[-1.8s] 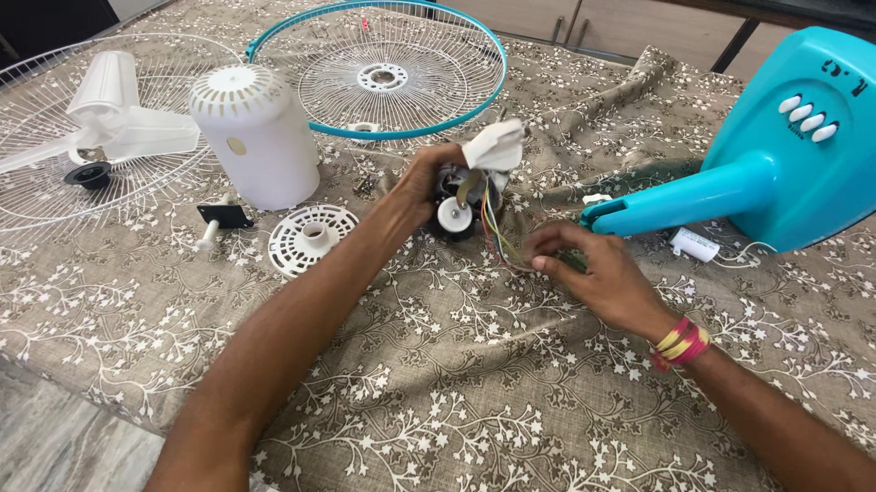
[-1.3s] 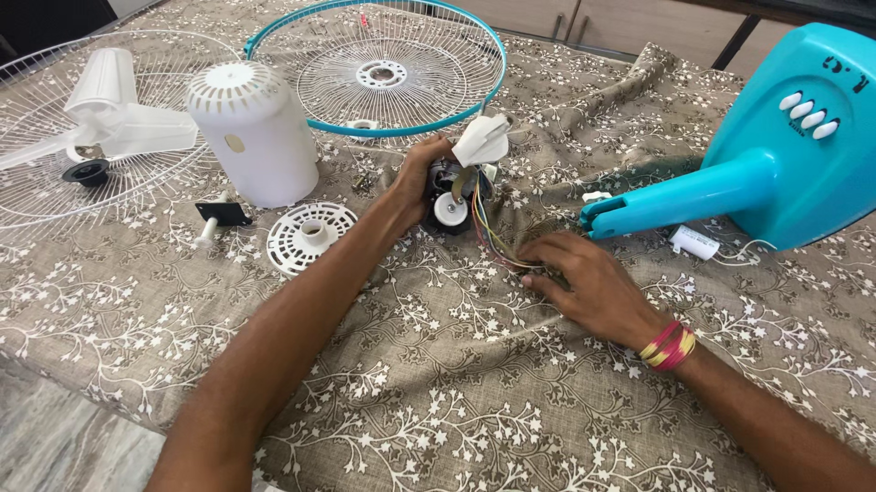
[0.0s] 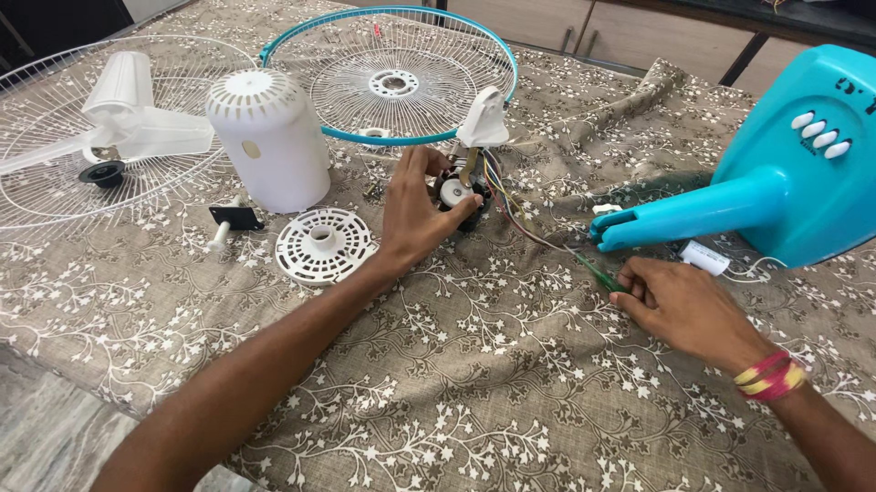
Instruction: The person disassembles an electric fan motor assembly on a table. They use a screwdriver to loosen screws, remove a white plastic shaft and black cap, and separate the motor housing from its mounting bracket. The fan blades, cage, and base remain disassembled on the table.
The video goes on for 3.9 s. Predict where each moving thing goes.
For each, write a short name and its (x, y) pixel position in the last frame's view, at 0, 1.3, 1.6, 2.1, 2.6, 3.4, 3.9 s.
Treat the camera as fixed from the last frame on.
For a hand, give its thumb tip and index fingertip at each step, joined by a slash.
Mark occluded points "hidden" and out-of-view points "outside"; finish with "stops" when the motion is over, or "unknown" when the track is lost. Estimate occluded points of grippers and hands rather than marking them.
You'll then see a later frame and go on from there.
green screwdriver: (597, 273) (490, 134) (490, 131) (492, 132) (493, 131) (477, 138) (489, 136)
left hand: (481, 202)/(446, 168) (471, 218)/(452, 177) (470, 218)/(462, 175) (471, 216)/(467, 183) (473, 214)/(468, 184) stops
right hand: (607, 298)/(629, 292) (486, 124)/(476, 82) (494, 115)/(485, 69) (498, 115)/(488, 68) (496, 113)/(489, 72) (479, 144)/(456, 88) (490, 141)/(476, 84)

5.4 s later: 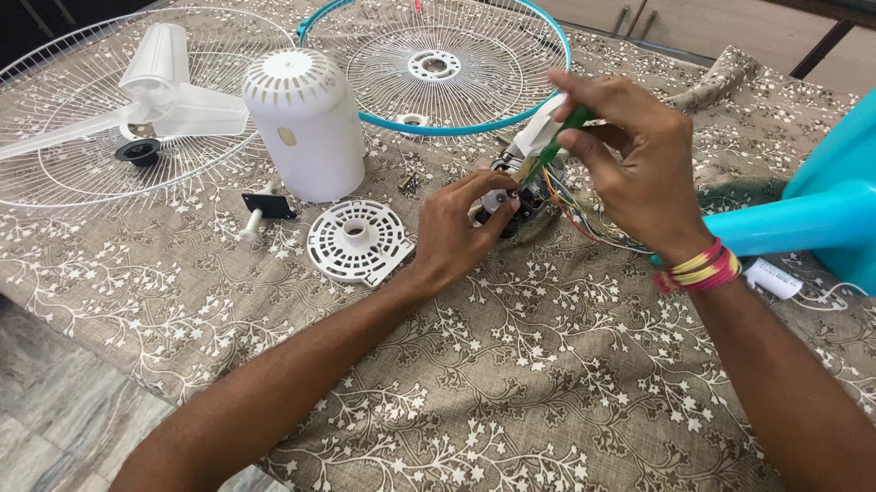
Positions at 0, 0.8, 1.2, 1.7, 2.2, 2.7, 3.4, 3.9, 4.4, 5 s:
green screwdriver: (557, 142) (559, 144) (559, 140) (557, 145) (564, 139) (572, 135) (579, 128) (586, 127) stops
small metal screw: (512, 195) (509, 193) (514, 193) (513, 194) (514, 193) (526, 182) (532, 181) (532, 177) (534, 181) (498, 158)
left hand: (513, 206)/(514, 189) (511, 205)/(512, 186) (512, 201)/(508, 186) (507, 203)/(515, 186) (508, 201)/(512, 182) (525, 197)/(530, 177) (535, 194)/(521, 180) (531, 192)/(532, 171) (538, 188)/(525, 176) (489, 163)/(489, 158)
right hand: (560, 135)/(548, 78) (577, 145)/(549, 116) (564, 134)/(562, 76) (557, 130)/(551, 95) (582, 126)/(568, 93) (585, 122)/(574, 88) (589, 116)/(582, 87) (595, 112)/(593, 79) (592, 116)/(590, 83) (603, 111)/(604, 78)

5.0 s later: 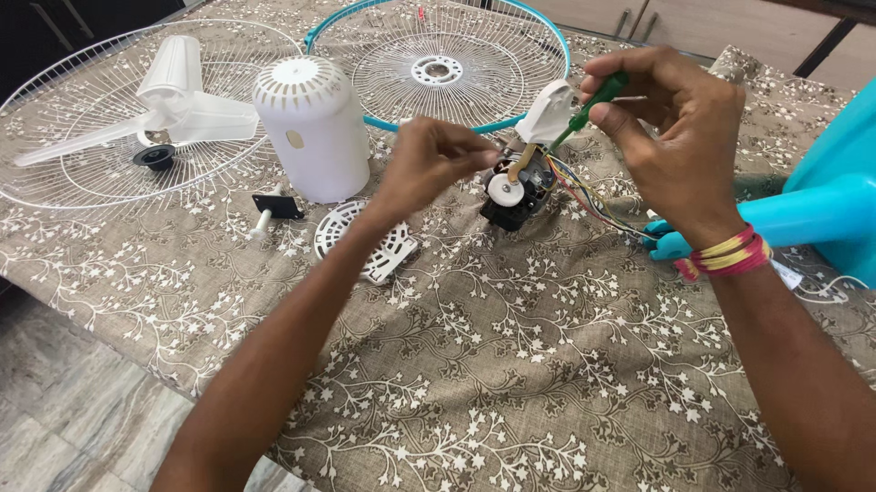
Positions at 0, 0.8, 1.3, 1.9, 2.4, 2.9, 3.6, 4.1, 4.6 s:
green screwdriver: (582, 118) (579, 123) (587, 117) (589, 118) (588, 116) (615, 114) (609, 130) (606, 140) (622, 131)
brass link arm: (520, 163) (520, 163) (520, 163) (520, 163) (498, 139) (502, 125) hidden hidden hidden
left hand: (488, 159)/(488, 154) (415, 195)/(417, 201) (443, 144)/(430, 159) (535, 197)/(503, 169) (481, 153)/(482, 136) (485, 127)/(487, 119) (521, 133)/(523, 117) (531, 143)/(543, 120) (512, 216)/(521, 121)
right hand: (596, 104)/(595, 71) (593, 111)/(592, 79) (601, 99)/(604, 66) (602, 99)/(601, 64) (604, 98)/(601, 62) (630, 87)/(614, 54) (549, 163)/(573, 63) (569, 156)/(584, 105) (564, 152)/(589, 57)

